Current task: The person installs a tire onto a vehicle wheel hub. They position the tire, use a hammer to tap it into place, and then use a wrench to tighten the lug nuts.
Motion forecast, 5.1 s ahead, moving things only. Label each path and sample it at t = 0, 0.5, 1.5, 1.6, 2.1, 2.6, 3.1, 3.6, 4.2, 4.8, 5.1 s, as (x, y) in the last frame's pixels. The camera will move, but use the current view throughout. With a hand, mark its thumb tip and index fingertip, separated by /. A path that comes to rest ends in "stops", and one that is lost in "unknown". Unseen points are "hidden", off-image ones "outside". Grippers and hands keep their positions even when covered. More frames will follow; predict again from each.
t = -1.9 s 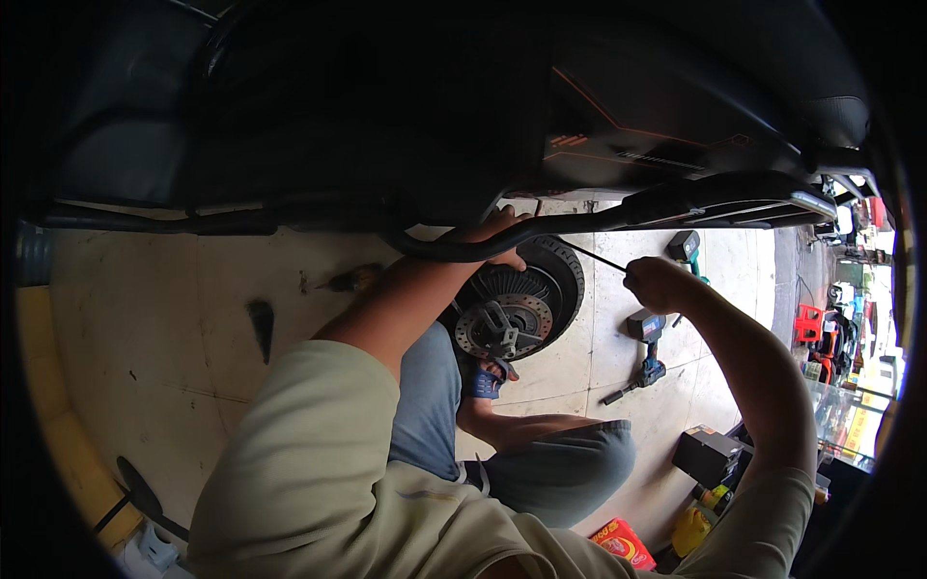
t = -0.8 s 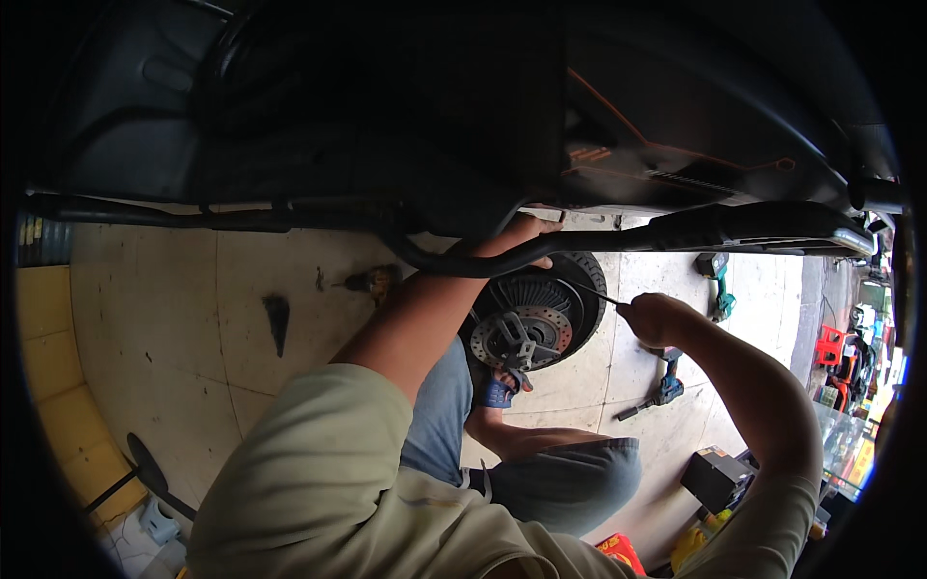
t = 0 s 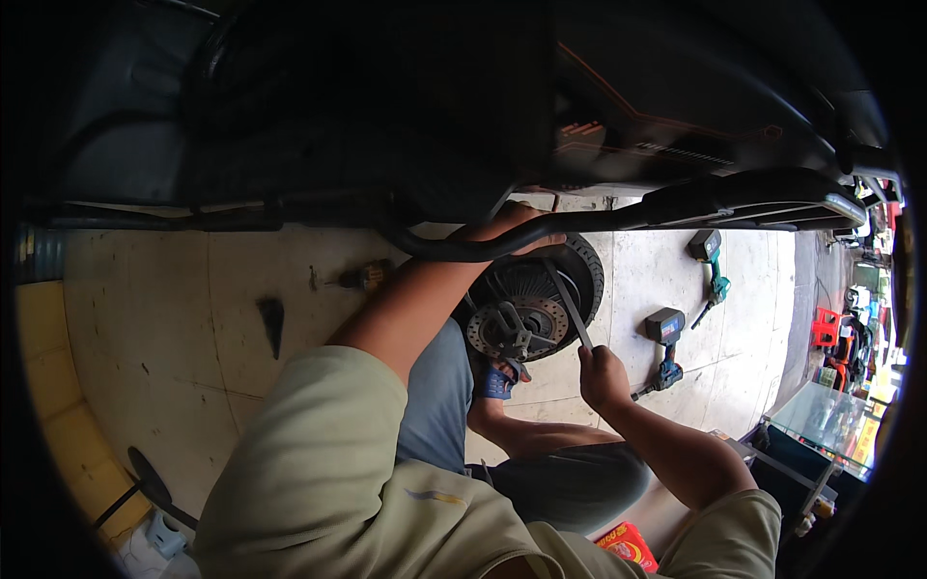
flat metal tire lever: (574, 314) (582, 330) (623, 284) (623, 278) (626, 269) (617, 282) (591, 301) (583, 309) (584, 310) (543, 307) (631, 346)
left hand: (562, 236)/(557, 224) (549, 223)/(549, 203) (542, 214)/(529, 213) (538, 213)/(529, 212) (536, 214)/(529, 210) (538, 211)/(531, 203) (544, 217)/(541, 207) (550, 255)/(555, 223) (530, 271)/(541, 226) (537, 265)/(549, 212) (545, 258)/(554, 211)
right hand: (583, 347)/(591, 363) (587, 372)/(591, 383) (652, 301)/(653, 299) (658, 300)/(655, 295) (654, 274)/(659, 277) (636, 290)/(641, 299) (614, 329)/(618, 341) (602, 343)/(609, 355) (595, 341)/(598, 363) (535, 358)/(532, 365) (620, 391)/(618, 392)

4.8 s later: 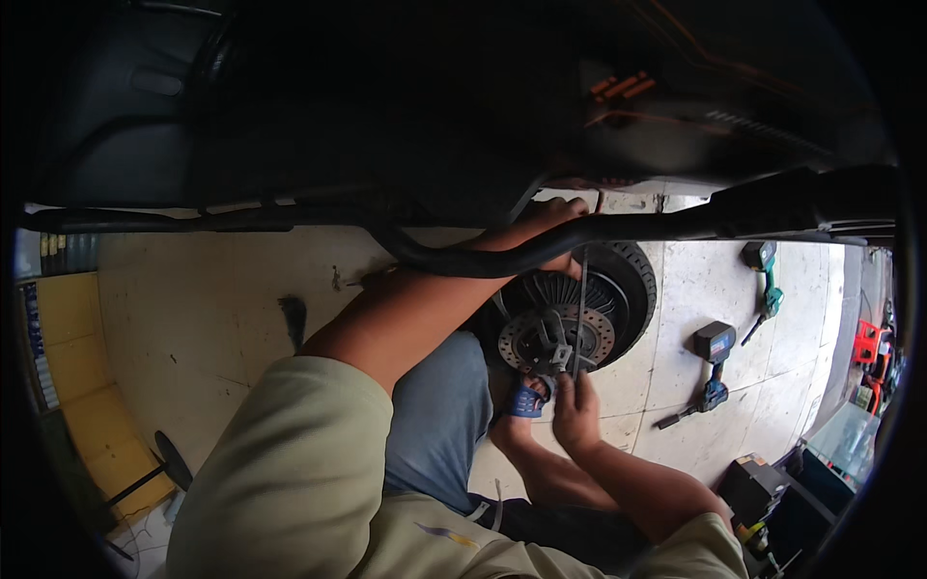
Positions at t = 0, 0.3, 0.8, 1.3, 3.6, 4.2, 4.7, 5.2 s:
flat metal tire lever: (581, 318) (678, 362) (644, 356) (676, 307) (594, 295) (585, 297) (673, 398) (654, 339)
scooter wheel with black tire and brake disc: (568, 307) (561, 302) (556, 297) (558, 298) (557, 299) (558, 300) (553, 299) (547, 298)
left hand: (574, 269)/(587, 207) (583, 261)/(593, 206) (569, 248)/(576, 195) (578, 248)/(581, 197) (594, 235)/(584, 201) (587, 231)/(582, 197) (583, 227)/(578, 196) (546, 226)/(550, 192)
right hand: (569, 377)/(566, 383) (662, 414)/(660, 414) (652, 402)/(654, 405) (703, 324)/(707, 325) (618, 328)/(636, 317) (630, 324)/(626, 338) (661, 431)/(642, 442) (662, 391)/(667, 378)

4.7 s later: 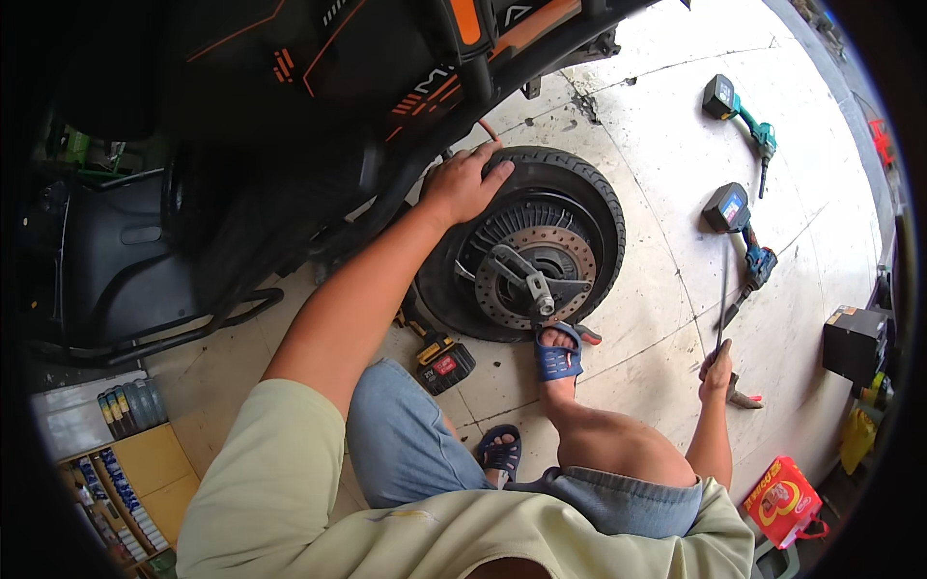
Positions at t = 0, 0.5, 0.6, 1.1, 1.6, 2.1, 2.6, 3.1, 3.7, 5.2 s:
flat metal tire lever: (723, 297) (643, 234) (637, 221) (629, 199) (628, 194) (595, 209) (593, 185) (625, 204) (625, 252) (593, 256)
left hand: (504, 166)/(493, 145) (471, 184)/(465, 156) (474, 183)/(466, 156) (480, 181)/(470, 157) (488, 175)/(479, 148) (473, 190)/(466, 163) (479, 186)/(475, 164) (477, 193)/(469, 181) (476, 185)/(469, 158) (466, 188)/(460, 162)
right hand: (727, 337)/(713, 358) (682, 283)/(681, 267) (682, 267)/(679, 255) (668, 200)/(675, 201) (663, 191)/(668, 191) (631, 218)/(639, 217) (621, 181)/(629, 182) (669, 200)/(675, 199) (658, 271)/(668, 278) (615, 287)/(621, 294)

